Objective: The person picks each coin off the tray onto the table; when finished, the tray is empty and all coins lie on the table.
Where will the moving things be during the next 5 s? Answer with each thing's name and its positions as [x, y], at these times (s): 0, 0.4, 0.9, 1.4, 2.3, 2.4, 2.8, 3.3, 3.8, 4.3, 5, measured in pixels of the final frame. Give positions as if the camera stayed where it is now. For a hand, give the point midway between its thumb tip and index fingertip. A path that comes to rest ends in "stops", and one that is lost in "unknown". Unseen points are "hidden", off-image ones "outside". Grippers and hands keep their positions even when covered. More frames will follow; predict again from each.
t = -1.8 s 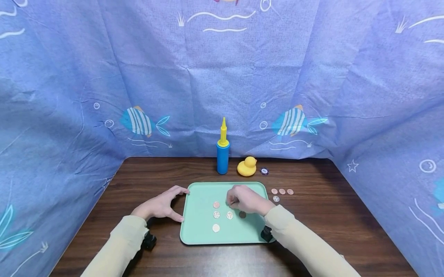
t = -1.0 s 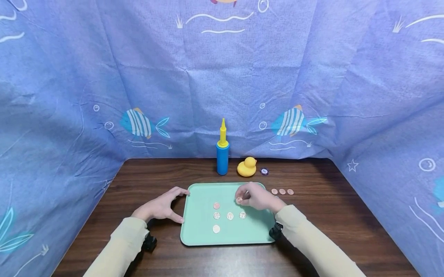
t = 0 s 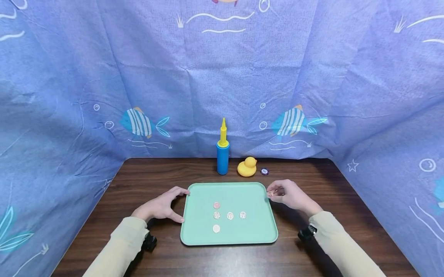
copper coin: [271, 195] [281, 198] [285, 201] stops
right hand: [270, 198] [281, 200] [286, 204] [286, 205] [286, 201] [286, 201] [286, 197] [272, 192] [246, 196] [223, 204] [212, 208]

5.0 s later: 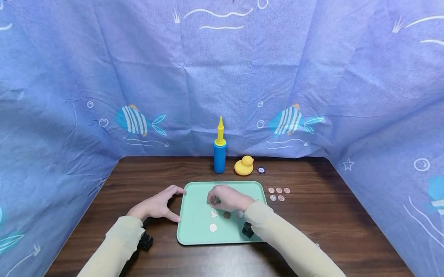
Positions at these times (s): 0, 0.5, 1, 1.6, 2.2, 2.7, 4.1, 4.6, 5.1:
copper coin: [213, 205] [212, 205] [212, 206] [212, 206] [214, 206] [221, 204] [273, 196] [285, 199] [291, 199]
right hand: [209, 207] [210, 208] [210, 209] [212, 209] [212, 208] [221, 206] [273, 199] [285, 202] [291, 202]

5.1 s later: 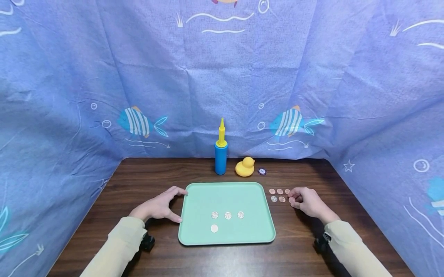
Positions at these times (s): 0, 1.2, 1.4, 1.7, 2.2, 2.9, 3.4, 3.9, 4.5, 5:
right hand: [291, 203] [292, 201] [290, 200] [290, 200] [288, 201] [276, 197] [250, 205] [240, 215] stops

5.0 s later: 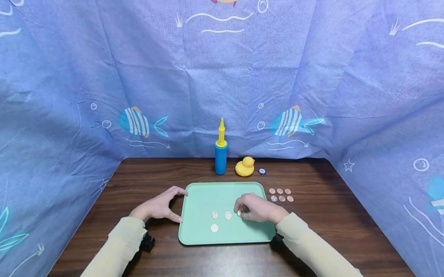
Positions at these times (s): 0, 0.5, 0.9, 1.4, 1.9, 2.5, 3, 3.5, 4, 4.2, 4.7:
silver coin: [239, 213] [241, 212] [244, 210] [254, 203] [271, 200] [279, 206] stops
right hand: [239, 215] [240, 216] [244, 213] [253, 206] [271, 203] [280, 208] [278, 210] [278, 211] [277, 210] stops

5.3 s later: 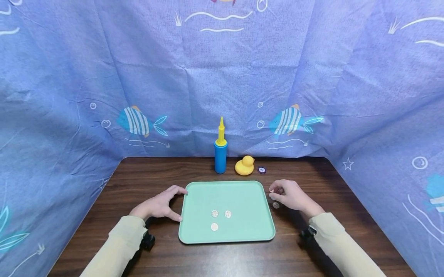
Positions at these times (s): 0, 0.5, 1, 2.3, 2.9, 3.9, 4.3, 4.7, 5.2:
right hand: [271, 195] [247, 201] [231, 212] [225, 217] [224, 218] [226, 219] [227, 219] [227, 219] [230, 217]

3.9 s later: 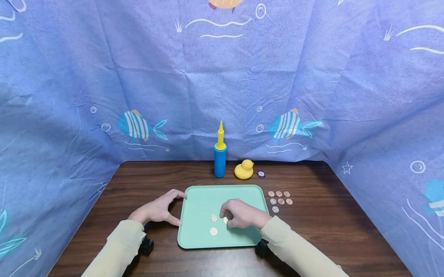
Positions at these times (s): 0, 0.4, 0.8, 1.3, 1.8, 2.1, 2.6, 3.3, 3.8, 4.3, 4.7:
silver coin: [225, 220] [225, 220] [226, 220] [231, 218] [244, 212] [253, 208] [270, 206] [287, 210] stops
right hand: [225, 223] [226, 223] [226, 223] [230, 220] [244, 215] [252, 211] [271, 208] [287, 212] stops

